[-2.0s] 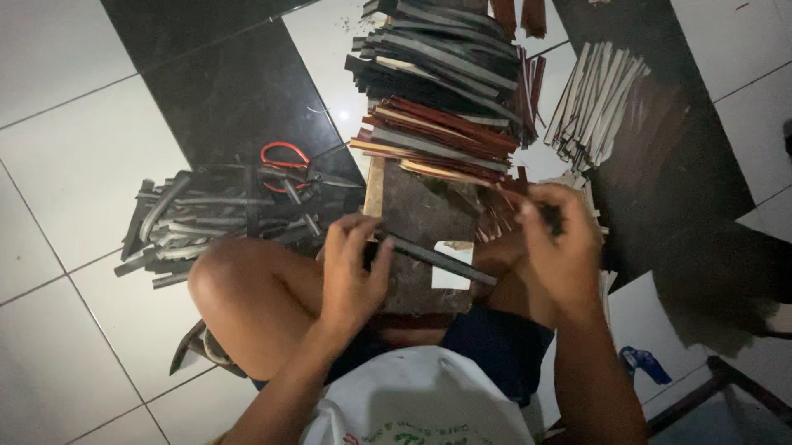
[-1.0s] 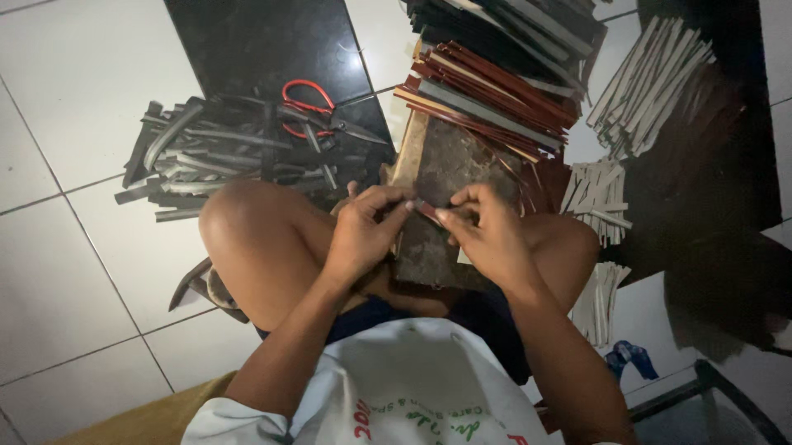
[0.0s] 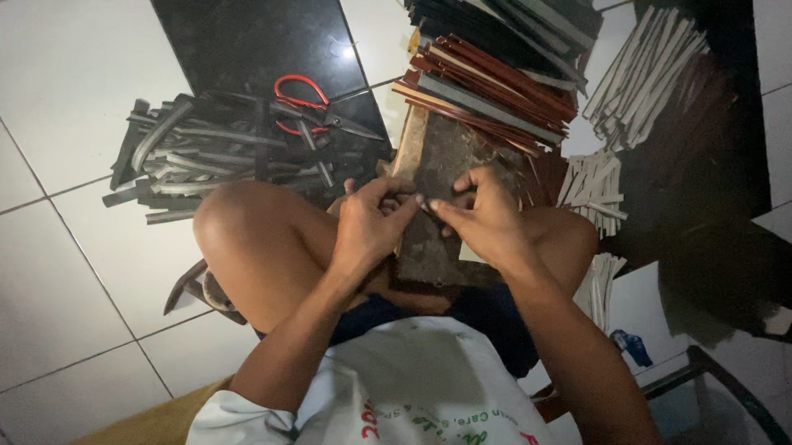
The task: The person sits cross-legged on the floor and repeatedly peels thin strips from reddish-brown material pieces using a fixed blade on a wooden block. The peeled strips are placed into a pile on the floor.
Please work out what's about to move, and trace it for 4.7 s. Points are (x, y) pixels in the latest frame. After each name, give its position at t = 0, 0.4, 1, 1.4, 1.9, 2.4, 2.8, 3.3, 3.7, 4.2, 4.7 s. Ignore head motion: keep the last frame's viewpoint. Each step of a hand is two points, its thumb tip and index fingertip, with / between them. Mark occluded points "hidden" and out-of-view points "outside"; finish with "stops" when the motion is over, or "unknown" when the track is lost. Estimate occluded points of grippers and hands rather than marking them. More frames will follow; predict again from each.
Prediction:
reddish-brown leather strip: (427, 206) (441, 216) (444, 220) (446, 220) (440, 203) (445, 210) stops
left hand: (419, 199)/(411, 187) (417, 199)/(409, 190) (410, 216)/(429, 203) (423, 244)/(433, 215) (415, 230)/(431, 192) (411, 234)/(431, 195) (417, 232)/(437, 198) (431, 245)/(449, 207) (443, 245)/(461, 212) (453, 255)/(472, 221) (458, 261)/(483, 229)
right hand: (437, 202)/(457, 185) (458, 224)/(467, 227) (456, 222)/(472, 220) (455, 221)/(474, 219) (436, 202)/(451, 194) (475, 226)/(478, 227) (473, 226)/(479, 229) (476, 227)/(484, 227) (491, 235)/(494, 232) (487, 235)/(496, 236) (501, 245)/(500, 236)

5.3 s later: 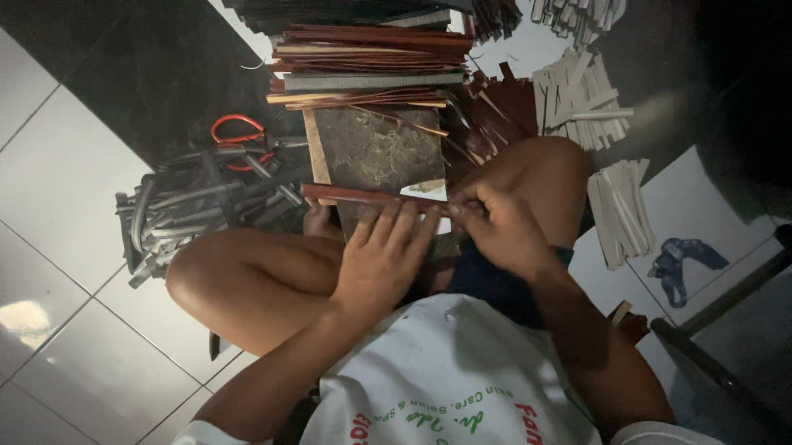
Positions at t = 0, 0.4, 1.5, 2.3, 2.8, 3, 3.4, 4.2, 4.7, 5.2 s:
reddish-brown leather strip: (379, 199) (367, 202) (368, 203) (372, 201) (400, 212) (427, 219) (446, 218) hidden hidden hidden
gray padding strip: hidden hidden hidden hidden hidden hidden hidden outside (362, 10) (407, 204)
left hand: (415, 248)/(431, 206) (408, 245)/(417, 204) (418, 245)/(430, 206) (412, 242)/(414, 215) (440, 228)/(441, 225) (406, 200)/(406, 213) (402, 164)/(412, 170) (347, 196)/(351, 184) (374, 195)/(381, 178) (363, 211)/(362, 176)
right hand: (456, 209)/(455, 203) (444, 207)/(451, 198) (449, 209)/(454, 192) (435, 212)/(442, 195) (469, 248)/(465, 231) (490, 267)/(486, 248) (490, 267)/(480, 255) (441, 19)/outside (471, 53)/(467, 37) (475, 245)/(471, 235)

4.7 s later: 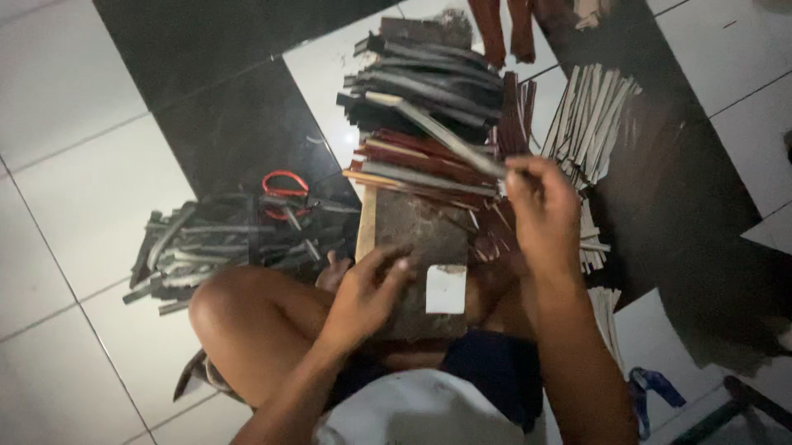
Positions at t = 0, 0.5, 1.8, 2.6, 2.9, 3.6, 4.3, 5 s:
gray padding strip: (439, 132) (428, 279) (424, 282) hidden hidden hidden hidden hidden
reddish-brown leather strip: hidden hidden (541, 357) (398, 253) (399, 256) (409, 265) (409, 267) (399, 257)
left hand: (405, 265)/(411, 252) (392, 276)/(402, 247) (380, 272)/(380, 250) (377, 253)/(376, 240) (385, 247)/(374, 239) (382, 252)/(387, 239) (382, 282)/(395, 259) (375, 277)/(387, 245)
right hand: (509, 178)/(506, 167) (473, 331)/(470, 322) (578, 310)/(570, 311) (400, 252)/(409, 253) (402, 252)/(409, 253) (422, 272)/(434, 268) (417, 268)/(428, 264) (402, 254)/(419, 252)

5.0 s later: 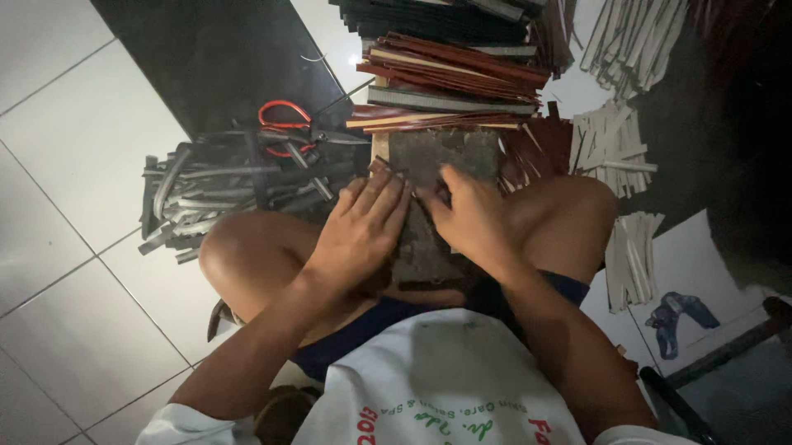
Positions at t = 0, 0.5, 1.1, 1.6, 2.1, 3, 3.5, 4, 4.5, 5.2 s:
reddish-brown leather strip: (418, 193) (428, 201) (427, 202) (431, 205) (428, 203) (423, 204) (424, 205) (431, 201) (462, 213) (583, 93)
left hand: (392, 217)/(404, 180) (395, 218)/(413, 186) (417, 239)/(433, 200) (417, 240)/(437, 204) (435, 248)/(457, 217) (444, 261)/(473, 233) (449, 262)/(475, 234) (442, 253)/(462, 224) (484, 248)/(483, 248) (459, 187)/(453, 148)
right hand: (421, 189)/(440, 186) (455, 215)/(464, 211) (451, 214)/(463, 209) (473, 234)/(479, 227) (471, 236)/(479, 232) (482, 242)/(491, 232) (490, 270)/(487, 245) (481, 237)/(492, 220) (505, 277)/(493, 278) (601, 194)/(592, 188)

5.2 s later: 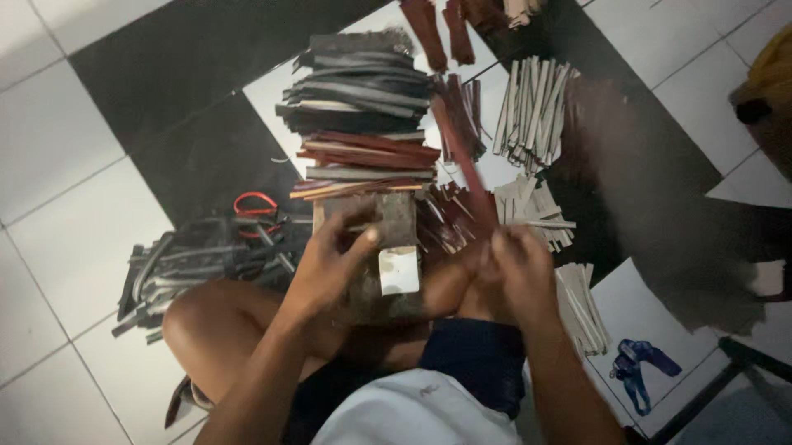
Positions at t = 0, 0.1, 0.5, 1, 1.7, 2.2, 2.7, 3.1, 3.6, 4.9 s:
reddish-brown leather strip: (465, 163) (480, 113) (450, 119) hidden hidden hidden hidden hidden hidden hidden
gray padding strip: hidden hidden hidden hidden (370, 288) (381, 283) (386, 284) (382, 282) (371, 279) hidden
reddish-brown leather strip: hidden hidden hidden hidden hidden hidden (351, 186) (397, 239) (389, 284) (374, 273)
left hand: (372, 235)/(371, 208) (368, 243)/(374, 229) (322, 269)/(330, 263) (316, 279)/(323, 273) (316, 250)/(319, 236) (335, 263)/(329, 247) (349, 250)/(341, 238) (343, 258)/(337, 244) (343, 258)/(339, 245) (347, 253)/(340, 245)
right hand: (497, 236)/(492, 233) (502, 175)/(497, 176) (430, 140)/(440, 123) (407, 135)/(406, 122) (414, 307)/(418, 298) (369, 205)/(361, 190) (378, 182)/(366, 171) (402, 250)/(398, 236) (381, 274)/(385, 274) (383, 278)/(396, 282)

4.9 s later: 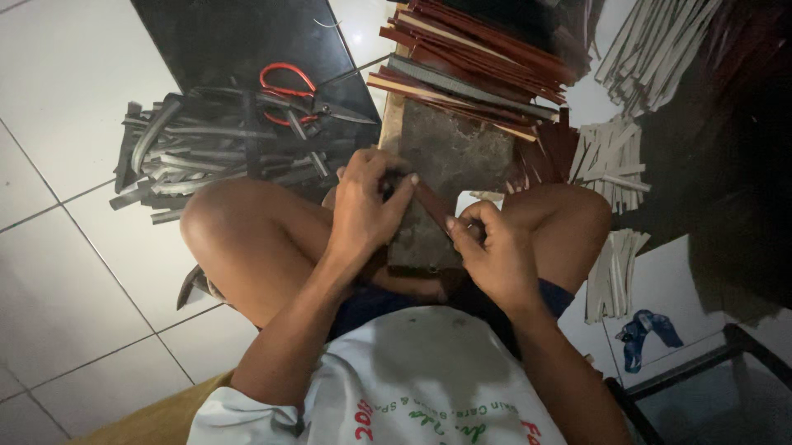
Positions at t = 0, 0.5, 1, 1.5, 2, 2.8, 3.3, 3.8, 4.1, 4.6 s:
reddish-brown leather strip: (439, 213) (438, 213) (430, 207) (435, 211) (434, 214) (424, 198) stops
left hand: (412, 181)/(404, 169) (414, 193)/(418, 175) (407, 220)/(420, 190) (402, 226)/(423, 194) (404, 235)/(430, 207) (421, 246)/(442, 211) (426, 248)/(455, 224) (432, 255)/(457, 233) (432, 258)/(456, 233) (430, 243)/(452, 216)
right hand: (449, 220)/(461, 226) (448, 223)/(463, 227) (433, 206)/(450, 206) (459, 235)/(472, 235) (457, 237)/(469, 237) (466, 240)/(472, 232) (470, 246)/(475, 242) (479, 253)/(483, 242) (472, 272)/(470, 248) (467, 259)/(478, 233)

